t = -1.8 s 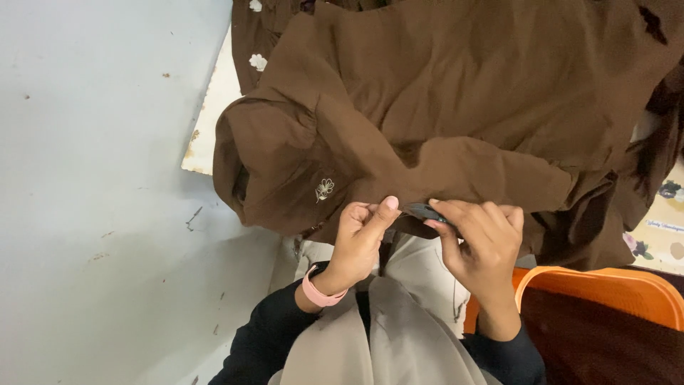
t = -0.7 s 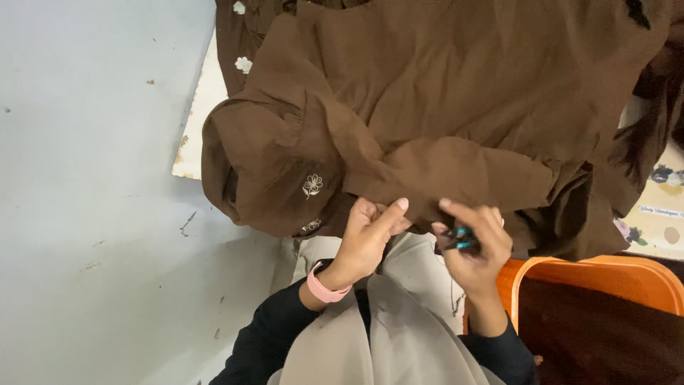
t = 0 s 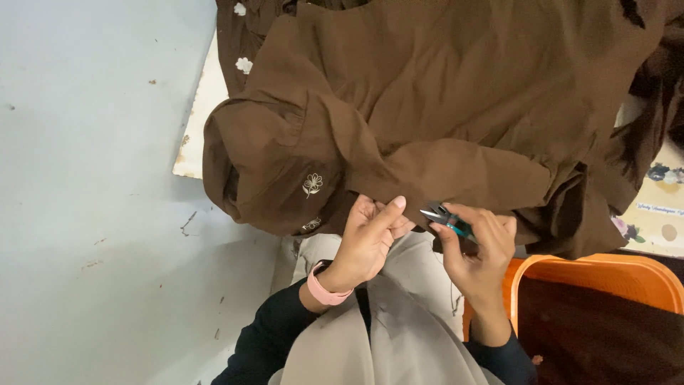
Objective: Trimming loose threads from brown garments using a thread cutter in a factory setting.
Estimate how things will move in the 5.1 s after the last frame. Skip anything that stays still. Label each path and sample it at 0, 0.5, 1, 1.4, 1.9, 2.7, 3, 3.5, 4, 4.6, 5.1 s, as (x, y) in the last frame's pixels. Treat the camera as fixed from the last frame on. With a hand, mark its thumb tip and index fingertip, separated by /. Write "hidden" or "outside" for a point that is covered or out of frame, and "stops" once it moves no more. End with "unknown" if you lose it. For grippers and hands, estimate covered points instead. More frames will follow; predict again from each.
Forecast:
black and teal thread cutter: (448, 220) (445, 220) (438, 223) (452, 224) (443, 221) (449, 229) (424, 217) (411, 211) (447, 217) (443, 219) (447, 320)
left hand: (401, 203)/(399, 196) (402, 203)/(399, 193) (411, 220)/(397, 191) (409, 220)/(396, 193) (403, 230)/(389, 206) (379, 208)/(375, 205) (388, 217)/(384, 204) (390, 214)/(388, 199) (383, 217)/(379, 202) (384, 224)/(385, 223) (372, 190)/(333, 215)
right hand: (433, 219)/(446, 210) (430, 223)/(444, 213) (430, 223)/(438, 217) (436, 224)/(450, 214) (430, 220)/(442, 213) (450, 220)/(441, 216) (413, 222)/(424, 207) (404, 212)/(410, 205) (409, 209)/(419, 201) (417, 212)/(412, 211) (431, 306)/(421, 312)

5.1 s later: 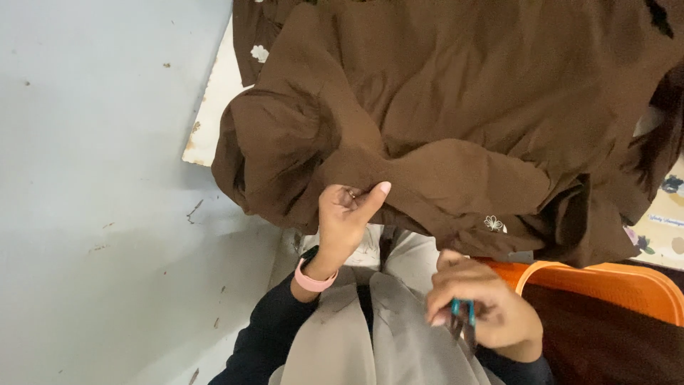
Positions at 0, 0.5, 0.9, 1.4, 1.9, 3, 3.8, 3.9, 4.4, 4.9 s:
black and teal thread cutter: (463, 321) (441, 211) (430, 206) (426, 208) (433, 206) (512, 216) (465, 213) (464, 213) (458, 207) (518, 214)
left hand: (388, 185)/(347, 208) (397, 206)/(391, 194) (395, 211)/(391, 196) (394, 210)/(390, 199) (401, 212)/(397, 207) (429, 194)/(418, 163) (427, 216)/(409, 172) (427, 217)/(408, 171) (422, 207)/(410, 170) (404, 181)/(388, 142)
right hand: (449, 306)/(434, 311) (425, 214)/(440, 202) (423, 205)/(429, 200) (417, 207)/(424, 199) (421, 205)/(431, 199) (479, 190)/(488, 193) (445, 206)/(458, 202) (444, 206)/(456, 203) (438, 201)/(450, 200) (493, 187)/(510, 197)

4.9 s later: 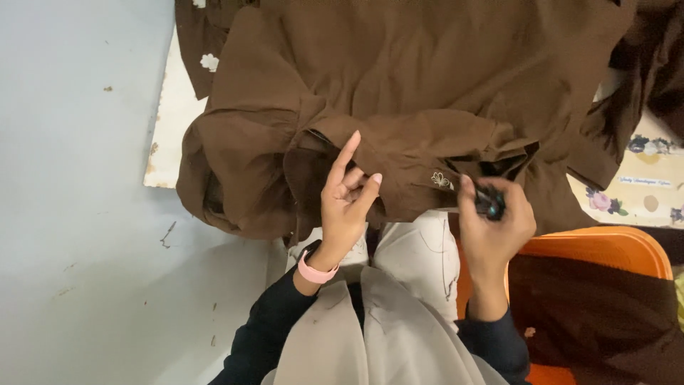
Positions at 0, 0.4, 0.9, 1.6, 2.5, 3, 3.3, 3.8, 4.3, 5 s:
black and teal thread cutter: (488, 201) (641, 264) (468, 187) (507, 179) (502, 223) (507, 232) (537, 242) (475, 233) (450, 245) (523, 147)
left hand: (374, 182)/(352, 144) (350, 157)/(344, 126) (352, 163)/(344, 129) (432, 189)/(406, 161) (436, 209)/(434, 179) (431, 206)/(430, 176) (400, 217)/(386, 209) (438, 204)/(420, 166) (440, 217)/(433, 184) (394, 172)/(387, 172)
right hand: (462, 177)/(478, 184) (619, 231)/(599, 254) (469, 158)/(475, 162) (484, 157)/(496, 136) (489, 217)/(506, 212) (474, 226)/(517, 218) (500, 228)/(520, 208) (441, 217)/(441, 217) (454, 211)/(457, 209) (642, 174)/(645, 153)

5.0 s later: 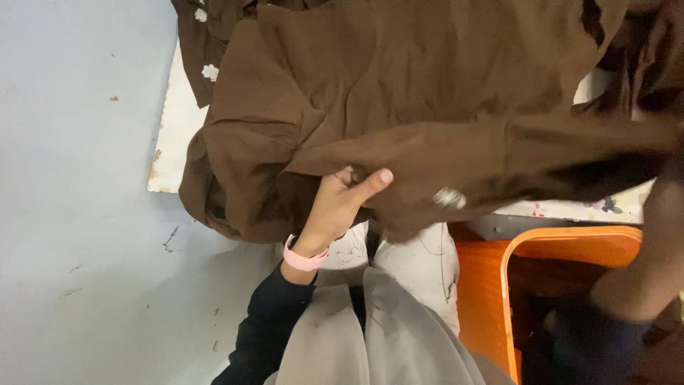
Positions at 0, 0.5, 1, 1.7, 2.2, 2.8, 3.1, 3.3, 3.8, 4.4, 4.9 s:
brown shirt with embroidered flowers: (411, 120) (410, 113) (405, 122) (403, 120) (399, 119) (397, 118) (397, 118) (396, 118) (400, 119) stops
black and teal thread cutter: (511, 147) (556, 84) (443, 219) (430, 221) (428, 222) (436, 231) (415, 218) (417, 220) (422, 225) (423, 235) (469, 222)
left hand: (385, 173)/(380, 173) (390, 182)/(384, 156) (393, 196)/(367, 163) (389, 194)/(365, 161) (388, 194)/(364, 161) (393, 198)/(366, 159) (396, 203)/(369, 162) (395, 201)/(368, 162) (395, 201)/(368, 162) (393, 194)/(369, 162) (409, 217)/(420, 189)
right hand: (628, 172)/(629, 151) (522, 77)/(536, 55) (429, 219)/(443, 206) (425, 221)/(429, 215) (422, 221)/(426, 216) (423, 236)/(430, 223) (420, 219)/(424, 207) (428, 219)/(429, 212) (427, 225)/(428, 218) (425, 236)/(428, 228) (440, 211)/(434, 213)

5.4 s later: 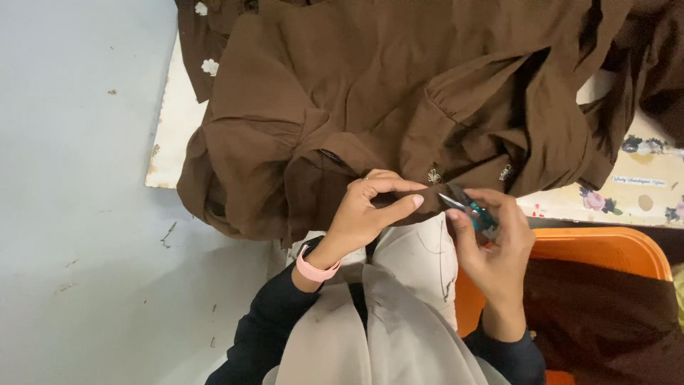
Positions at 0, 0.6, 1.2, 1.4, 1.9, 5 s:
brown shirt with embroidered flowers: (408, 117) (405, 117) (404, 118) (406, 120) (405, 122) (422, 112)
black and teal thread cutter: (470, 212) (447, 213) (447, 215) (451, 211) (417, 260) (661, 201)
left hand: (420, 202)/(422, 186) (420, 208)/(422, 194) (417, 210)/(420, 196) (392, 187)/(403, 182) (388, 199)/(395, 200) (183, 70)/(216, 35)
right hand: (449, 208)/(469, 196) (442, 210)/(455, 207) (438, 213)/(454, 202) (433, 203)/(443, 189) (409, 236)/(409, 236) (600, 209)/(630, 175)

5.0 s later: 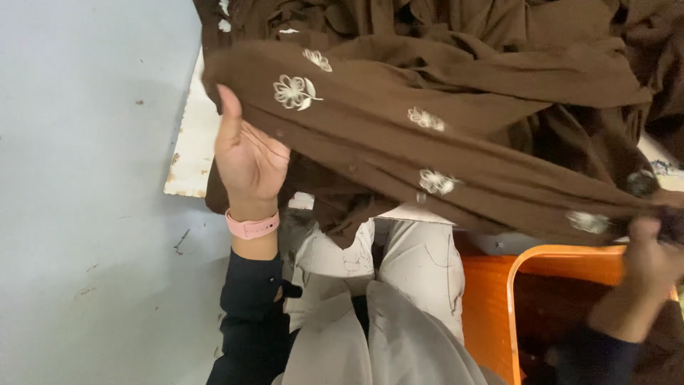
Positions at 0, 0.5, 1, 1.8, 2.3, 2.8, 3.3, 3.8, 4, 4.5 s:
brown shirt with embroidered flowers: (438, 134) (466, 110) (433, 155) (417, 162) (426, 163) (426, 162) (423, 159) stops
black and teal thread cutter: (668, 225) hidden hidden (417, 200) (438, 227) (436, 223) (426, 204) (375, 191) (369, 192) (425, 204)
left hand: (217, 90)/(248, 57) (111, 23)/outside (283, 117)/(325, 103) (275, 144)/(307, 126) (362, 176)/(365, 159) (324, 145)/(324, 158) (279, 97)/(305, 86) (283, 96)/(301, 88) (285, 95)/(306, 85) (276, 69)/(308, 64)

